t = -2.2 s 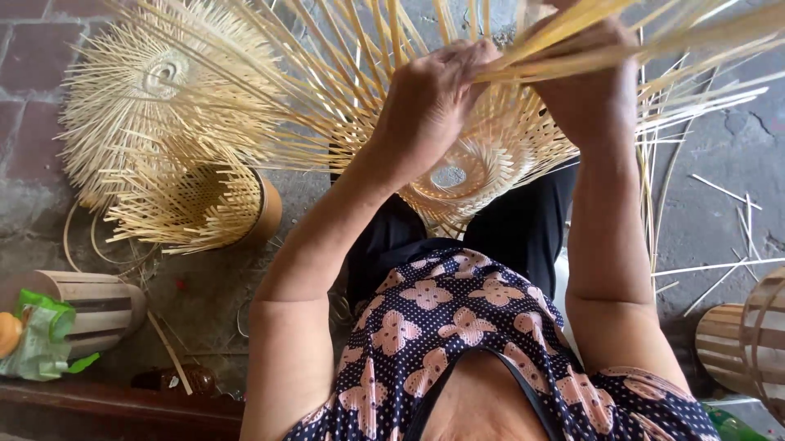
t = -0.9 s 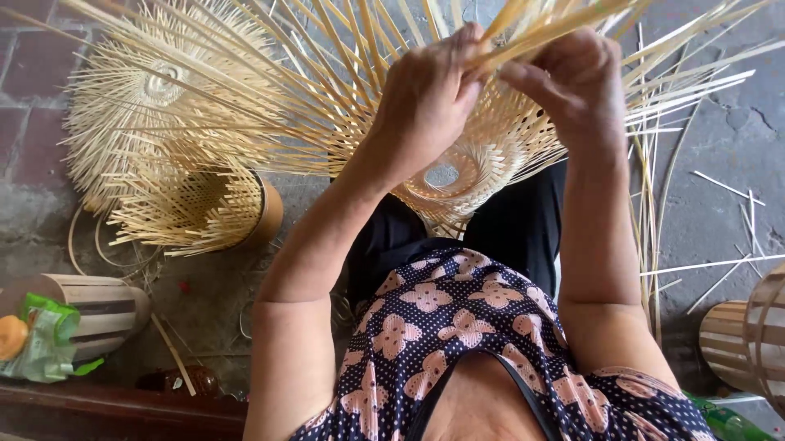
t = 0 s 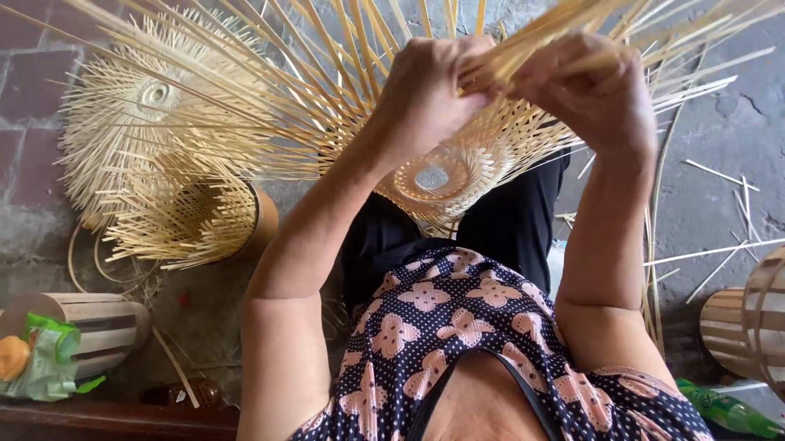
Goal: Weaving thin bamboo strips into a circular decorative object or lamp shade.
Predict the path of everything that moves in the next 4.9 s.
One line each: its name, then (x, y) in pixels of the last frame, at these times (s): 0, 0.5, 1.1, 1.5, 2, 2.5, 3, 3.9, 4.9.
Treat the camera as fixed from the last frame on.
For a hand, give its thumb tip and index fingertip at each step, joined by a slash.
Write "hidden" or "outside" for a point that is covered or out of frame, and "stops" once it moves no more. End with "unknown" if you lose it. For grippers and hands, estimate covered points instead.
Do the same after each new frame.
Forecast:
partly woven bamboo lampshade with long loose strips: (446, 149) (467, 154) (464, 156) (449, 152) (424, 40) (473, 140) (443, 146) stops
left hand: (499, 86)/(490, 82) (511, 82)/(508, 88) (518, 90)/(515, 79) (505, 87)/(506, 72) (480, 38)/(486, 24) (463, 75)/(465, 65) (444, 72)/(442, 55) (466, 40)/outside (462, 59)/(449, 32)
right hand: (516, 99)/(533, 93) (507, 82)/(517, 78) (517, 80)/(532, 71) (544, 109)/(551, 98) (573, 21)/(589, 10) (524, 71)/(541, 33) (460, 93)/(473, 69) (456, 102)/(470, 91) (483, 80)/(497, 72)

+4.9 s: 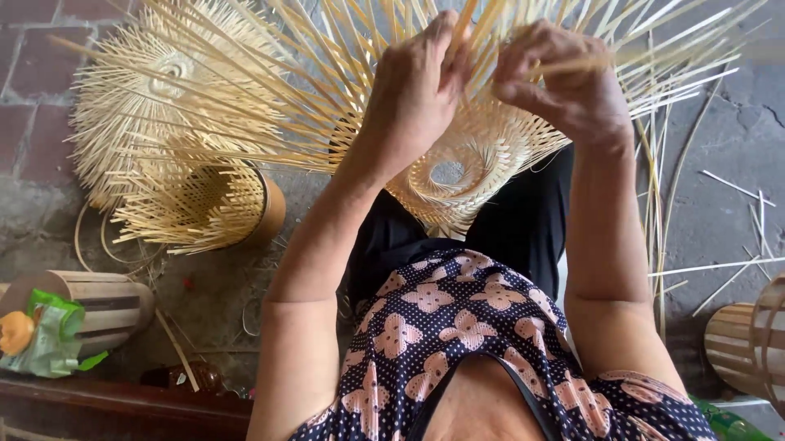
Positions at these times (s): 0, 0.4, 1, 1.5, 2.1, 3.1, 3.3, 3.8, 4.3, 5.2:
partly woven bamboo lampshade with long loose strips: (454, 145) (454, 145) (455, 150) (468, 149) (460, 150) (467, 151) (471, 152) (458, 152) (475, 139) (474, 145)
left hand: (478, 61)/(466, 34) (481, 62)/(470, 44) (481, 74)/(472, 8) (497, 83)/(499, 85) (499, 73)/(495, 30) (520, 83)/(512, 74) (513, 92)/(515, 90) (516, 86)/(514, 49) (515, 45)/(515, 46) (457, 75)/(454, 75)
right hand: (499, 82)/(513, 75) (497, 79)/(515, 72) (499, 93)/(515, 89) (521, 52)/(553, 51) (534, 119)/(547, 108) (527, 94)/(538, 79) (539, 98)/(542, 78) (571, 128)/(571, 123) (559, 43)/(580, 12) (526, 83)/(533, 69)

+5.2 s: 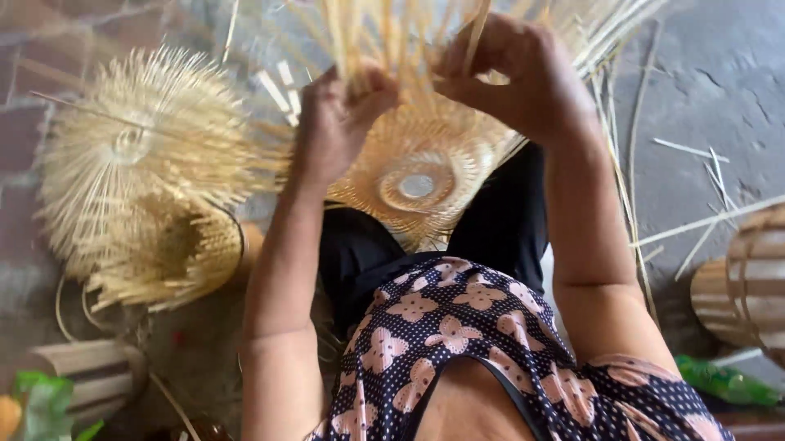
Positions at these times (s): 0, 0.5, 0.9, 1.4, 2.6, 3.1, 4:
left hand: (394, 89)/(391, 89) (399, 93)/(392, 85) (347, 93)/(261, 124) (421, 94)/(405, 96) (448, 95)/(442, 91) (442, 84)/(442, 91) (431, 75)/(423, 79)
right hand: (453, 89)/(457, 76) (420, 99)/(427, 76) (429, 92)/(438, 80) (430, 78)/(439, 71) (457, 85)/(465, 58) (448, 64)/(462, 57) (451, 113)/(457, 100)

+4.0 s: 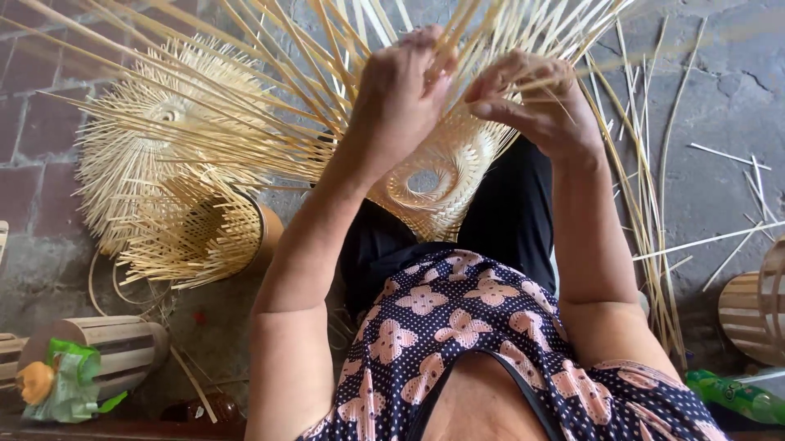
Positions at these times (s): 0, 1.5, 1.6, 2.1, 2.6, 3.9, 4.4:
partly woven bamboo lampshade with long loose strips: (437, 152) (447, 157) (444, 156) (443, 156) (442, 158) (427, 146) (422, 143)
left hand: (456, 71)/(448, 75) (472, 82)/(471, 43) (484, 91)/(474, 40) (485, 93)/(475, 91) (479, 91)/(473, 45) (412, 81)/(410, 69) (400, 84)/(387, 72)
right hand: (475, 112)/(482, 98) (499, 133)/(505, 121) (534, 96)/(515, 109) (494, 102)/(499, 80) (528, 120)/(520, 119) (464, 91)/(477, 42) (425, 90)/(443, 50)

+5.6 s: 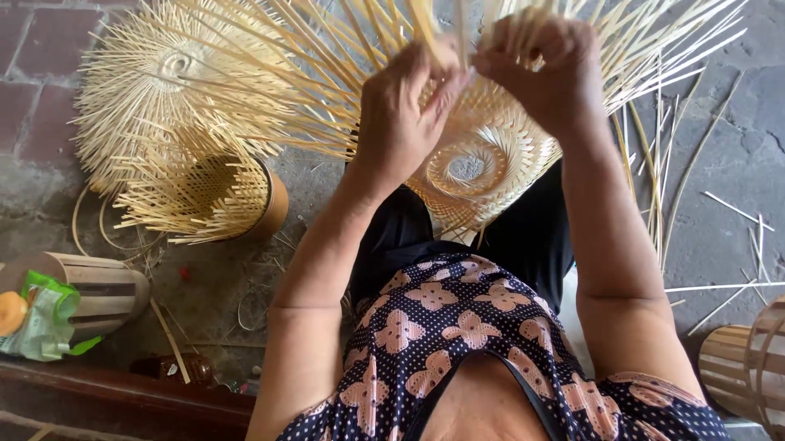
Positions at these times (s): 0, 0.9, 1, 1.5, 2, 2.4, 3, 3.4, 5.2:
partly woven bamboo lampshade with long loose strips: (466, 140) (475, 142) (478, 143) (478, 147) (477, 149) (476, 151) (483, 154) (482, 155) (433, 147)
left hand: (465, 74)/(457, 60) (503, 84)/(499, 66) (501, 80)/(504, 59) (507, 84)/(504, 85) (521, 71)/(512, 14) (503, 80)/(506, 48) (522, 93)/(525, 83) (522, 77)/(530, 27) (544, 73)/(543, 78)
right hand: (483, 59)/(488, 53) (513, 68)/(525, 53) (502, 51)/(522, 47) (513, 68)/(526, 47) (552, 113)/(572, 100) (525, 85)/(537, 69) (533, 84)/(541, 80) (582, 122)/(601, 114) unknown

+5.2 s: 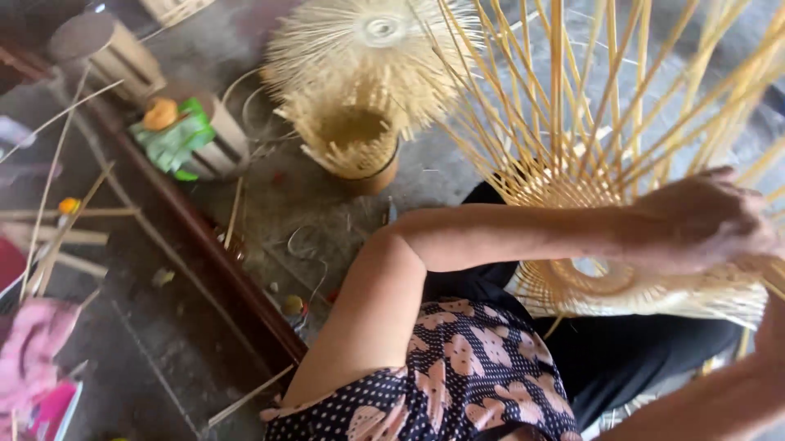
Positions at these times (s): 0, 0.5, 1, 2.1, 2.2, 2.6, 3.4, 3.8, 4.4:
partly woven bamboo lampshade with long loose strips: (591, 227) (595, 239) (600, 253) (599, 250) (596, 245) (612, 257) (606, 257) (601, 251) (604, 240)

